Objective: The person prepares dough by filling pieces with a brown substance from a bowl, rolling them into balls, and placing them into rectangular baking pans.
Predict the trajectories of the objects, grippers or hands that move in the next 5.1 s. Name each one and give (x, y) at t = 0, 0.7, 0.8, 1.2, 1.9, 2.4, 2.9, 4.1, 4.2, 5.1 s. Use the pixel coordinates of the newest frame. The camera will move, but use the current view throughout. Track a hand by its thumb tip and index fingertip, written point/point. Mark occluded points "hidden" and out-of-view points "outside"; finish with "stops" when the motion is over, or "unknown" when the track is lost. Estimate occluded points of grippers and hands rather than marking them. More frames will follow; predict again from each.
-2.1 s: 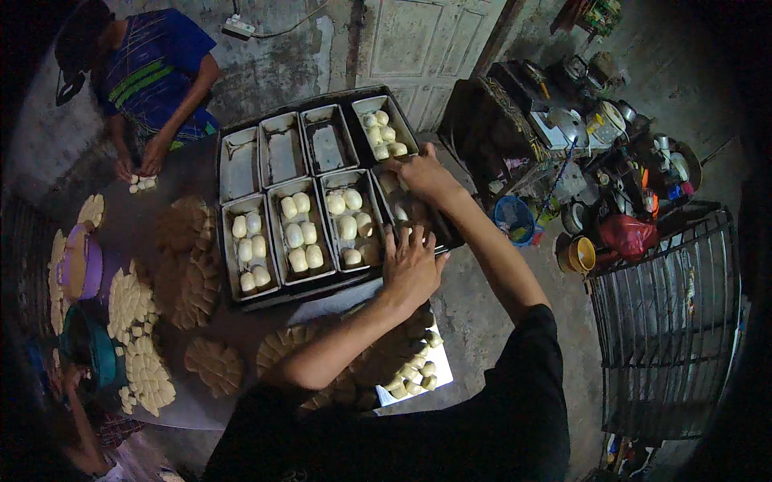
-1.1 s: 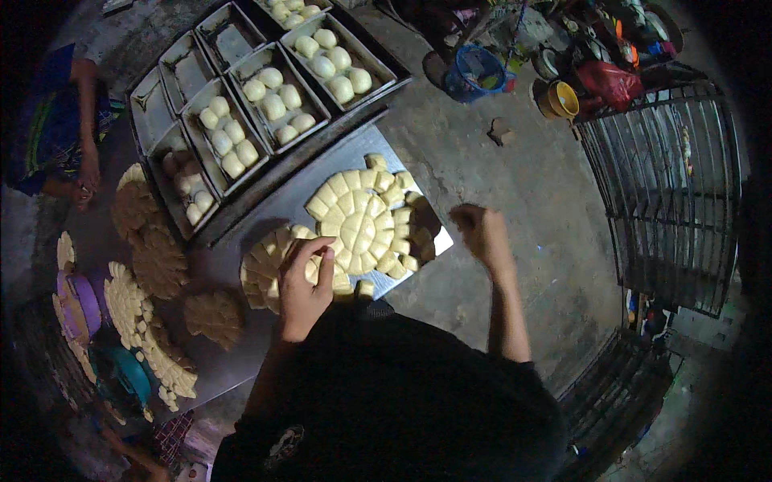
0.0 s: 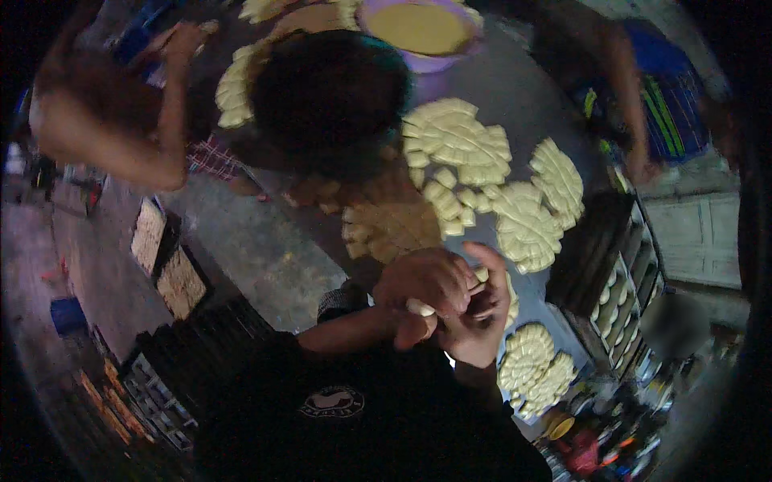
pale dough piece: (480, 276) (424, 258) (415, 255) (384, 245) (496, 417) (506, 400) (427, 304) hidden hidden (416, 295)
pale dough piece: hidden hidden hidden hidden hidden hidden hidden (500, 356) (492, 353) (342, 142)
left hand: (409, 347)/(457, 309) (302, 214)/(304, 205) (300, 211)/(307, 200) (344, 226)/(382, 216) (504, 390)/(511, 393) (489, 387)/(506, 379) (426, 288)/(436, 279) (485, 314)/(509, 291) (453, 417)/(488, 379) (301, 189)/(306, 176)
right hand: (426, 301)/(459, 249) (346, 153)/(321, 143) (350, 142)/(329, 128) (417, 248)/(423, 205) (494, 424)/(499, 420) (483, 429)/(509, 420) (418, 306)/(446, 287) (504, 366)/(512, 362) (493, 353)/(509, 336) (335, 144)/(335, 130)

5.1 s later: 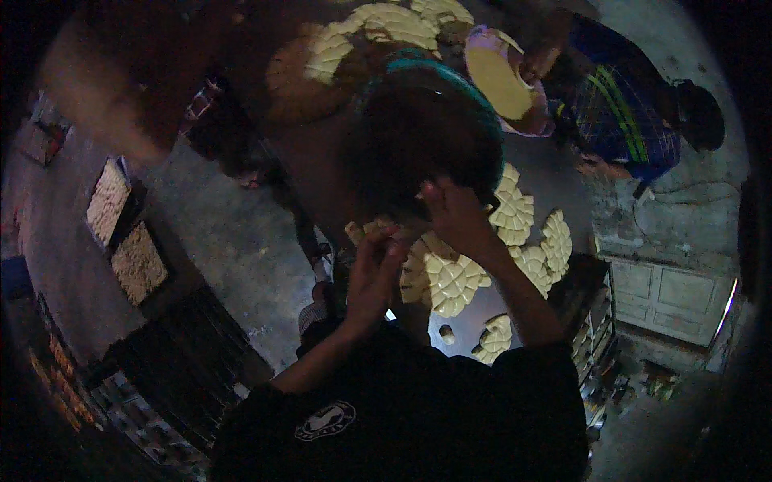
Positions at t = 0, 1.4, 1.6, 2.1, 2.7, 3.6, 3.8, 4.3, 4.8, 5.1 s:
pale dough piece: (425, 193) (513, 444) (521, 430) (519, 333) (452, 331) stops
pale dough piece: hidden hidden hidden hidden hidden (527, 398) (509, 371) (420, 249) (436, 232) (501, 337)
left hand: (395, 249)/(394, 229) (517, 421)/(510, 419) (512, 424)/(514, 410) (518, 319)/(508, 326) (454, 302)/(457, 298) (523, 396)/(525, 385) (498, 445)/(526, 419) (399, 291)/(395, 251) (415, 268)/(404, 247) (474, 318)/(491, 307)
right hand: (425, 199)/(422, 178) (506, 459)/(519, 455) (520, 437)/(525, 436) (508, 340)/(537, 321) (455, 336)/(468, 327) (524, 391)/(534, 386) (507, 393)/(527, 371) (428, 257)/(422, 221) (452, 231)/(438, 208) (513, 350)/(530, 319)

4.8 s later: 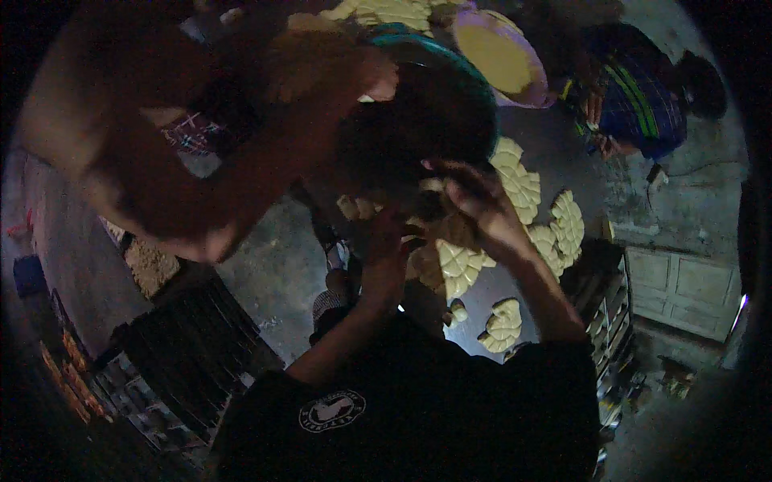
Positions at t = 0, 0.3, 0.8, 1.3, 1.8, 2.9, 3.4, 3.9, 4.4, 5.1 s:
pale dough piece: (432, 186) (505, 300) (532, 395) (534, 402) (518, 311) (463, 311) stops
pale dough piece: hidden hidden hidden hidden hidden (522, 361) (538, 276) (540, 156) (531, 93) (540, 353)
left hand: (416, 230)/(406, 212) (474, 275)/(494, 270) (532, 383)/(538, 377) (528, 401)/(538, 391) (516, 298)/(509, 302) (494, 321)/(492, 314) (528, 375)/(544, 355) (498, 227)/(482, 177) (486, 206)/(490, 182) (537, 357)/(542, 344)
right hand: (447, 183)/(435, 166) (518, 315)/(535, 280) (518, 414)/(529, 407) (537, 407)/(549, 406) (503, 322)/(531, 306) (521, 364)/(524, 359) (522, 342)/(544, 311) (543, 162)/(548, 147) (523, 101)/(522, 92) (519, 366)/(548, 351)

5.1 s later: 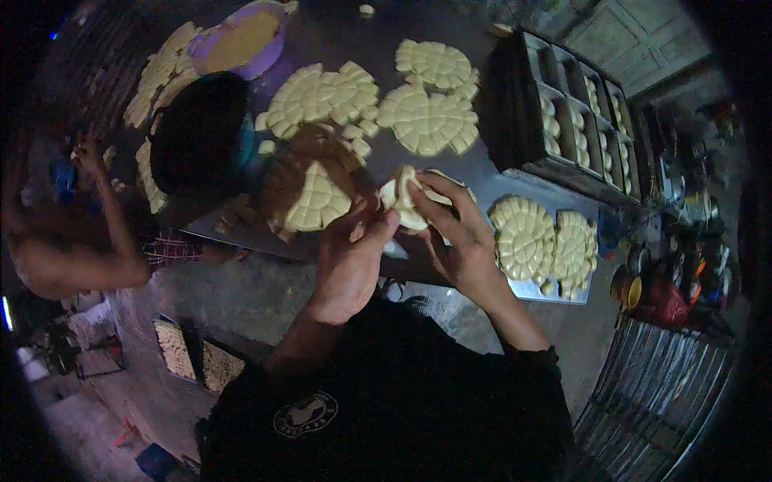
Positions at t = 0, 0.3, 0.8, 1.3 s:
pale dough piece: (405, 200) (483, 265) (478, 290) (387, 188)
left hand: (383, 208)/(393, 188) (473, 261)/(483, 239) (475, 272)/(483, 258) (359, 167)/(389, 172)
right hand: (416, 233)/(410, 189) (481, 295)/(496, 268) (501, 286)/(506, 280) (385, 216)/(378, 166)

